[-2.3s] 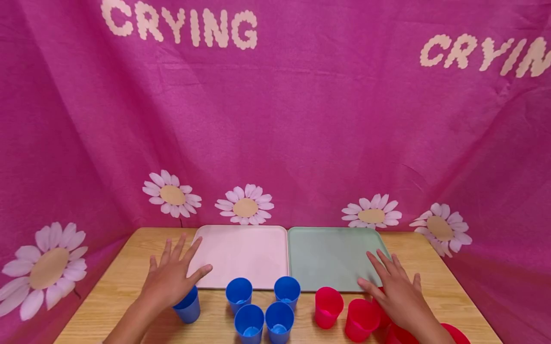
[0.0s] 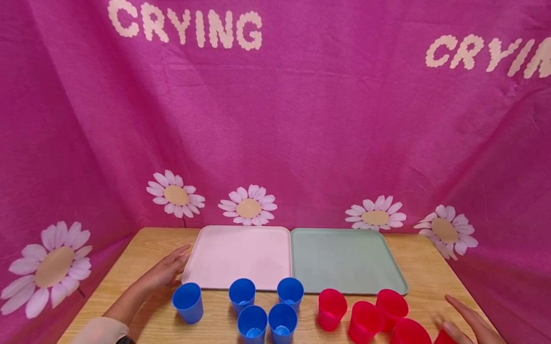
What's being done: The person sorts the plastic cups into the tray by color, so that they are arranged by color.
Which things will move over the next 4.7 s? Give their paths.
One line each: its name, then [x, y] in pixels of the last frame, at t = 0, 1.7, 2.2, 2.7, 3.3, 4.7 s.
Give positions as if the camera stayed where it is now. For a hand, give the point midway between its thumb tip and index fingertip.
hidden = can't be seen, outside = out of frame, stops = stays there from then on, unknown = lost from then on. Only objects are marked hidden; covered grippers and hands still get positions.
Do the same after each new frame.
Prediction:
red plastic cup: [445, 338] hidden hidden [436, 315] [421, 294] [381, 266]

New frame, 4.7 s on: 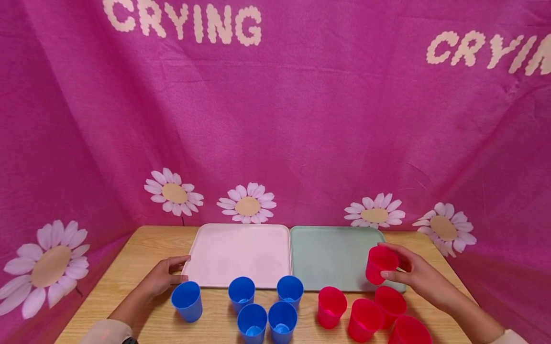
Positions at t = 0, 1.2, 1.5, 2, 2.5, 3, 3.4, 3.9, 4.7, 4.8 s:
red plastic cup: [381, 265] [338, 250] [330, 248] [311, 246] [298, 245] [284, 243] [270, 243] [255, 246] [245, 244] [245, 244]
right hand: [379, 253] [337, 241] [329, 239] [311, 238] [298, 237] [285, 234] [271, 234] [257, 237] [247, 236] [247, 236]

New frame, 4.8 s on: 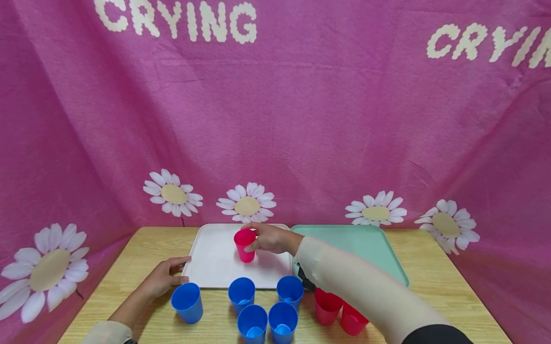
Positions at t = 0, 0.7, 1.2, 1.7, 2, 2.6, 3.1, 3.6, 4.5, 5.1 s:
right hand: [247, 237] [253, 234] [263, 225] [282, 222] [296, 222] [336, 229] [361, 244] [388, 268] unknown

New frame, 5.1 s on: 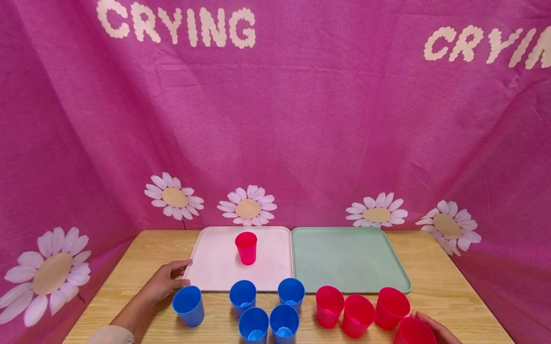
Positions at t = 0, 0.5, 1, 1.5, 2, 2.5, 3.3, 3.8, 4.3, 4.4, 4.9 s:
red plastic cup: [415, 332] [419, 330] [423, 326] [428, 309] [421, 288] [404, 273] [366, 256] [349, 251] [329, 246] [326, 246] [308, 242]
right hand: [416, 323] [420, 324] [417, 311] [423, 293] [417, 274] [401, 258] [365, 242] [349, 237] [329, 234] [325, 233] [308, 230]

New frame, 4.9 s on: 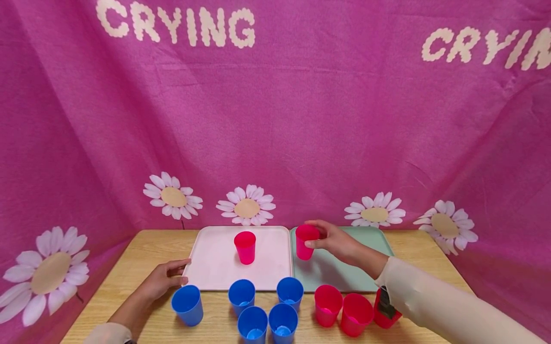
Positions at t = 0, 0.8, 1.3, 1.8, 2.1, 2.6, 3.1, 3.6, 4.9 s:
red plastic cup: [307, 242] [286, 236] [280, 234] stops
right hand: [307, 230] [287, 226] [282, 224] [282, 223] [289, 222] [310, 222] [332, 229] [354, 242] [386, 283]

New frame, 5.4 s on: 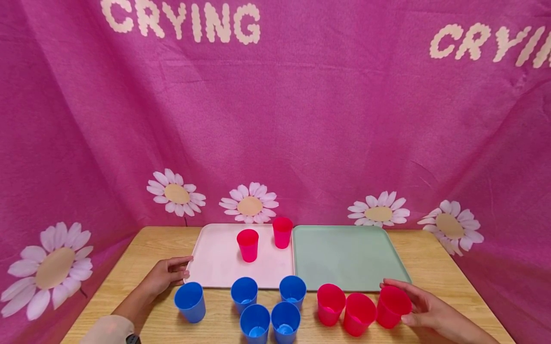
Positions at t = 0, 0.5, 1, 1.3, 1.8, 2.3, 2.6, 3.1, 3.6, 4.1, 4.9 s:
red plastic cup: [393, 307] [394, 305] [389, 294] [382, 286] [366, 275] [349, 266] [337, 261] [312, 257] [290, 254] [272, 258] [261, 266]
right hand: [390, 290] [391, 291] [386, 280] [380, 274] [365, 264] [349, 254] [336, 250] [312, 245] [291, 243] [273, 248] [263, 257]

